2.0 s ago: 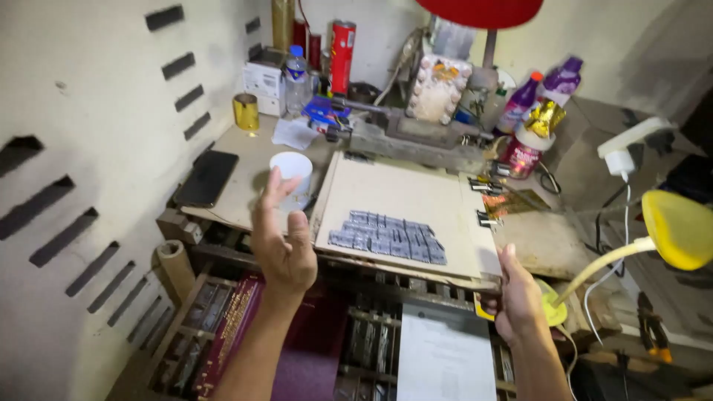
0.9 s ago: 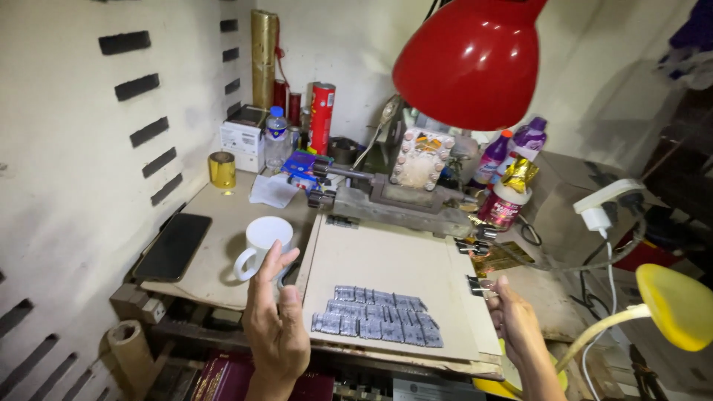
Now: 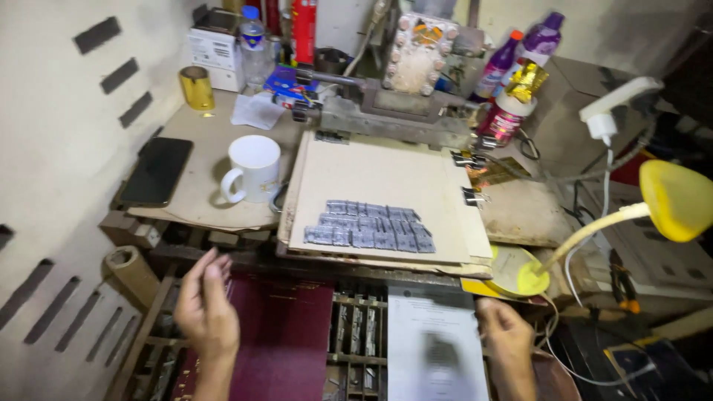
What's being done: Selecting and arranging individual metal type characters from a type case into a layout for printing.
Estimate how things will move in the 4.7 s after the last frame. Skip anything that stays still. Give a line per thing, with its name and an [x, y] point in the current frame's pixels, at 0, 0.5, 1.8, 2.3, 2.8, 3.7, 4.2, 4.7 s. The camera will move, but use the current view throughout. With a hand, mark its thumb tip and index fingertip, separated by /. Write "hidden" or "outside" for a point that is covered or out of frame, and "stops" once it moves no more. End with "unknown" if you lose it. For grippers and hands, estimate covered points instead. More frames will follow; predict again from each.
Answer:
wooden type case drawer: [317, 271] [317, 271] [317, 271] [309, 273] [321, 279] [319, 319] [312, 339] [312, 332]
left hand: [214, 268]/[213, 252] [239, 276]/[222, 270] [232, 259]/[209, 272] [246, 245]/[243, 252] [240, 262]/[243, 266] [219, 356]/[208, 372] [204, 388]/outside outside
right hand: [487, 304]/[479, 307] [504, 295]/[496, 302] unknown

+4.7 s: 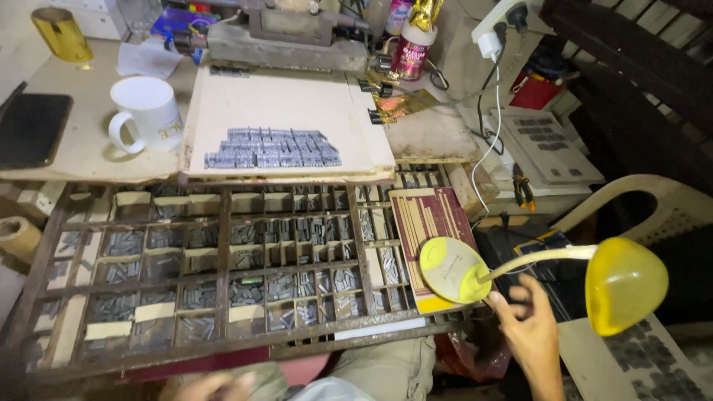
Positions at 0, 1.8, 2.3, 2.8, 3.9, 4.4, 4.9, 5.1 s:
yellow gooseneck desk lamp: [472, 278] [479, 270] [458, 248] [457, 267] [473, 267] [485, 269] [497, 268] [499, 266]
white charging cable: [479, 165] [479, 165] [479, 165] [479, 165] [479, 165] [479, 165] [522, 261] [525, 261]
left hand: [270, 373]/[272, 376] [458, 306]/[462, 242] [448, 243]/[434, 233] [430, 315]/[436, 245] [441, 290]/[434, 257] [451, 299]/[441, 261] [467, 305]/[471, 239] [468, 301]/[471, 241]
right hand: [489, 296]/[510, 281] [608, 205]/[639, 158] unknown

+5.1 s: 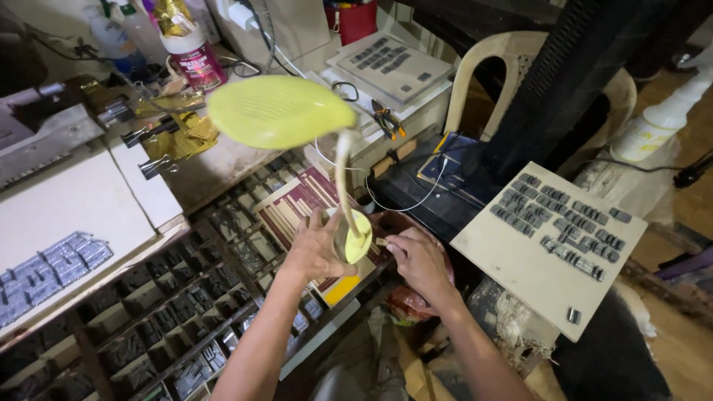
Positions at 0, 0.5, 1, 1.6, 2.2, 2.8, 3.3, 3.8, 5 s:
yellow gooseneck desk lamp: [355, 234] [353, 235] [349, 235] [354, 233] [334, 240] [178, 296] stops
white charging cable: [384, 208] [382, 211] [379, 209] [374, 212] [308, 121] stops
left hand: [361, 275]/[343, 215] [359, 274]/[341, 213] [356, 274]/[340, 213] [363, 273]/[336, 206] [342, 282]/[313, 212] outside [6, 376]/outside outside outside
right hand: [388, 248]/[384, 241] [381, 246]/[378, 241] [381, 248]/[375, 244] [378, 243]/[375, 239] [333, 216]/[328, 203] [147, 252]/[137, 236] [131, 258]/[122, 244] [96, 272]/[92, 256] [45, 209]/[46, 220]

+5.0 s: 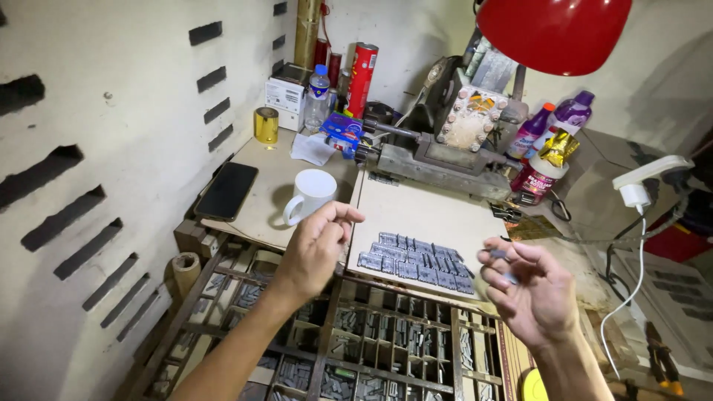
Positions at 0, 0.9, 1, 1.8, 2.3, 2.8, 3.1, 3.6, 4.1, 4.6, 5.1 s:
bunch of small metal spacers: [501, 265] [514, 259] [513, 258] [509, 251] [507, 246] hidden hidden hidden [509, 244] hidden hidden
bunch of small metal spacers: hidden [349, 231] [354, 221] [360, 212] [363, 207] [370, 207] [375, 207] [381, 207] [393, 232] [399, 238] [406, 245]
left hand: [335, 225]/[358, 223] [360, 214]/[371, 213] [357, 207]/[368, 208] [404, 258]/[411, 249] [370, 187]/[382, 189] [402, 238]/[403, 229] [401, 227]/[404, 231] [387, 193]/[397, 196] [407, 241]/[406, 230] [402, 203]/[407, 208] [411, 232]/[417, 227]
right hand: [505, 246]/[489, 248] [501, 239]/[485, 238] [478, 254]/[466, 250] [460, 262]/[446, 256] [507, 231]/[483, 227] [438, 253]/[430, 244] [468, 226]/[454, 216] [440, 259]/[428, 252] [501, 220]/[491, 230] [413, 247]/[408, 238] [448, 241]/[441, 249]

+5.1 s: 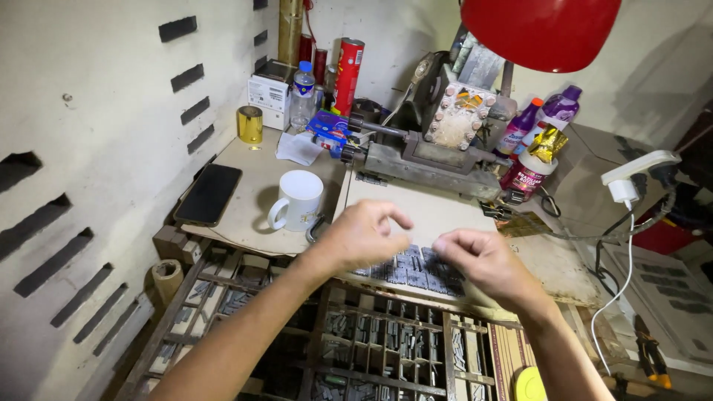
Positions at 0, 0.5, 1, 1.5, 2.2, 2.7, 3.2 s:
bunch of small metal spacers: hidden hidden [478, 231] [486, 257] stops
bunch of small metal spacers: [397, 249] [405, 257] [445, 251] [478, 247] [469, 238] stops
short row of metal type: hidden hidden hidden hidden hidden [483, 376] outside
left hand: [402, 237]/[409, 231] [416, 273]/[413, 268] [432, 251]/[427, 250] [477, 233]/[474, 234] [446, 232]/[462, 240] [434, 370]/[443, 359] outside
right hand: [441, 244]/[434, 252] [459, 246]/[445, 233] [462, 239]/[460, 244] [516, 253]/[503, 238] [473, 263]/[477, 272] [497, 380]/[487, 369] outside

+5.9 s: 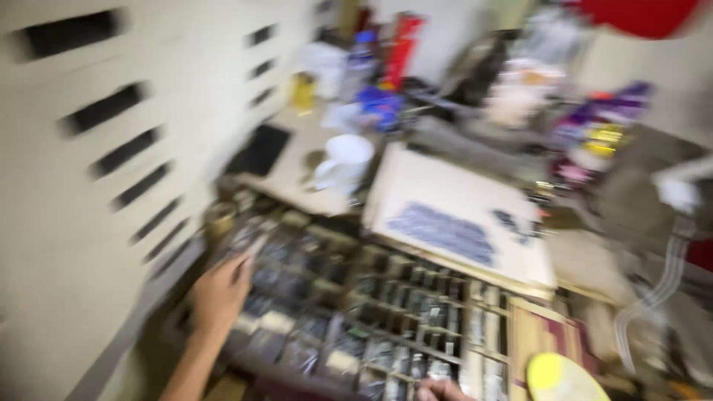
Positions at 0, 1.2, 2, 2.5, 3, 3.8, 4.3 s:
short row of metal type: hidden [483, 266] [440, 345] outside outside outside outside
single metal type piece: hidden hidden hidden hidden hidden outside [446, 351]
left hand: [246, 266]/[251, 255] [390, 262]/[406, 229] [427, 364]/[437, 342] outside/[401, 393] outside/[396, 392] outside outside
right hand: [427, 377]/[424, 375] [473, 275]/[476, 259] [429, 368]/[443, 332] outside/[401, 400] outside outside [444, 370]/[437, 367]

